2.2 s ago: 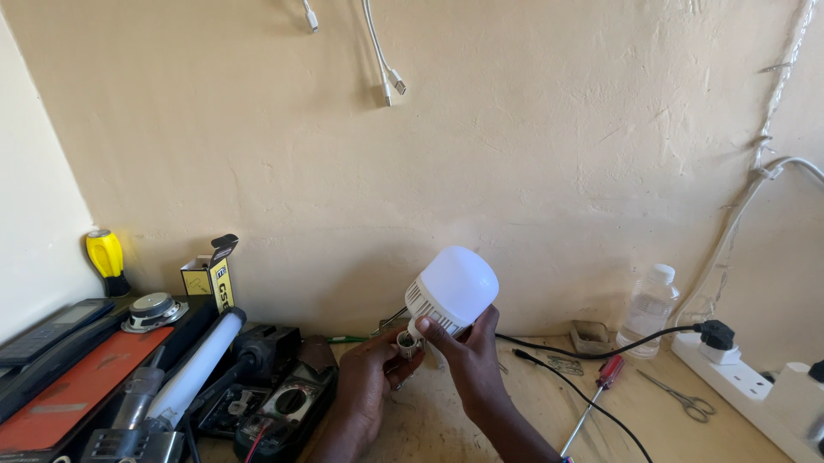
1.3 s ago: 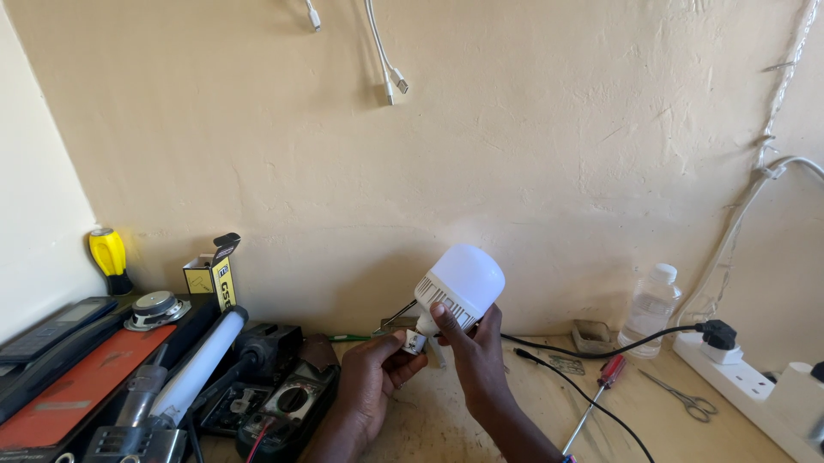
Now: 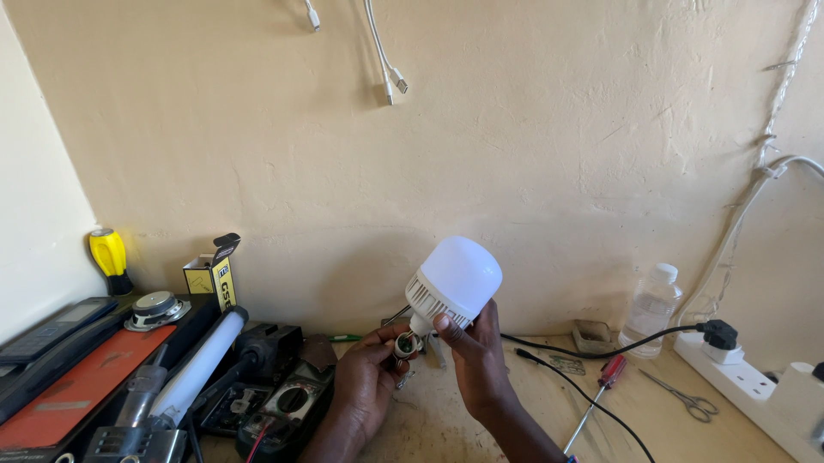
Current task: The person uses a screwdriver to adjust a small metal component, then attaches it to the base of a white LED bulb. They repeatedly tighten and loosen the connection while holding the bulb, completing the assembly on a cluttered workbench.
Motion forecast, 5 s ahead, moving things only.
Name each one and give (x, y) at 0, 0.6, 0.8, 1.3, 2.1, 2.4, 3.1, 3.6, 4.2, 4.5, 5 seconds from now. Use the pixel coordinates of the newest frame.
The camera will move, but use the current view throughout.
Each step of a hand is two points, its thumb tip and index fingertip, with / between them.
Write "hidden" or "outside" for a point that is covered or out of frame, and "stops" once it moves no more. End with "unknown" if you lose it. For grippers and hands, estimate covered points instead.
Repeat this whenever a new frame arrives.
white LED bulb: (453, 282) (453, 280) (449, 280) (442, 287) (437, 294) (438, 292) (431, 296) (437, 291) stops
right hand: (441, 315)/(459, 287) (442, 314)/(459, 281) (436, 317)/(458, 285) (417, 331)/(458, 292) (409, 341)/(457, 299) (408, 338)/(460, 298) (400, 343)/(461, 297) (409, 330)/(464, 302) stops

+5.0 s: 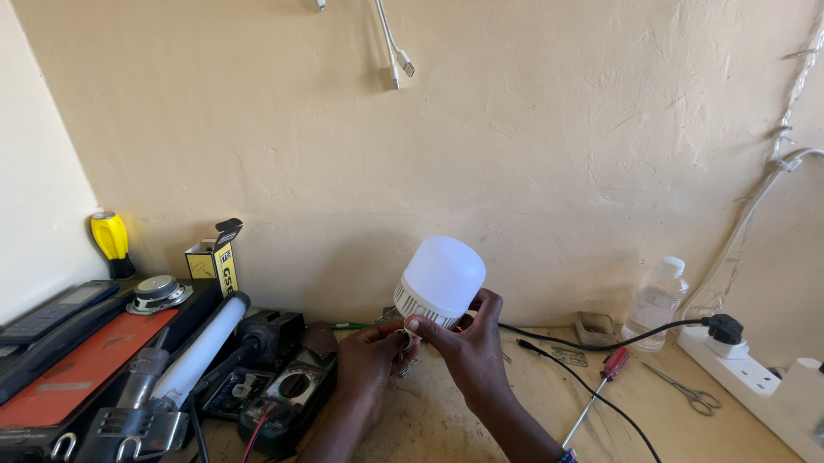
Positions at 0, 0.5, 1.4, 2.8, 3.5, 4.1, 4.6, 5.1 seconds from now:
left hand: (402, 335)/(410, 324) (397, 325)/(415, 325) (396, 331)/(413, 324) (403, 335)/(415, 327) (390, 335)/(410, 327) (385, 332)/(397, 319) stops
right hand: (411, 319)/(466, 296) (414, 316)/(468, 292) (420, 327)/(458, 287) (426, 328)/(449, 272) (427, 334)/(448, 280) (431, 334)/(445, 269) (422, 348)/(451, 281) (420, 341)/(443, 277)

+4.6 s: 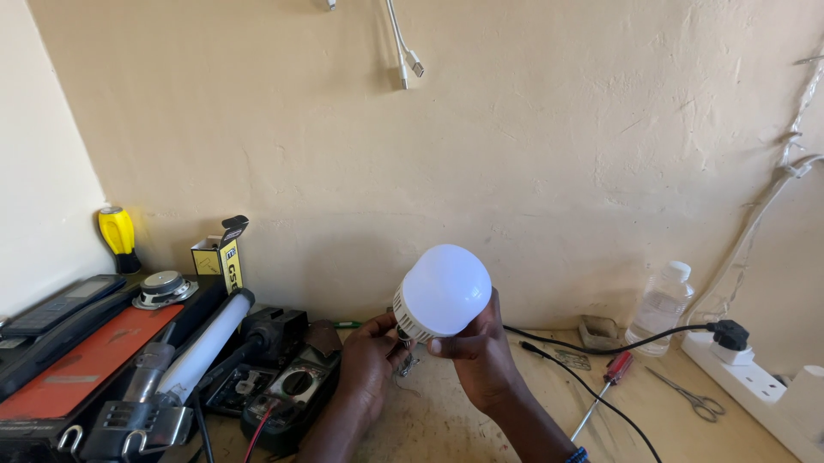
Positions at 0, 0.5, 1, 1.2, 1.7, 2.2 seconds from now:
right hand: (428, 347)/(457, 281) (427, 339)/(449, 277) (424, 335)/(450, 282) (424, 333)/(450, 285) (429, 319)/(458, 284) (426, 319)/(457, 286)

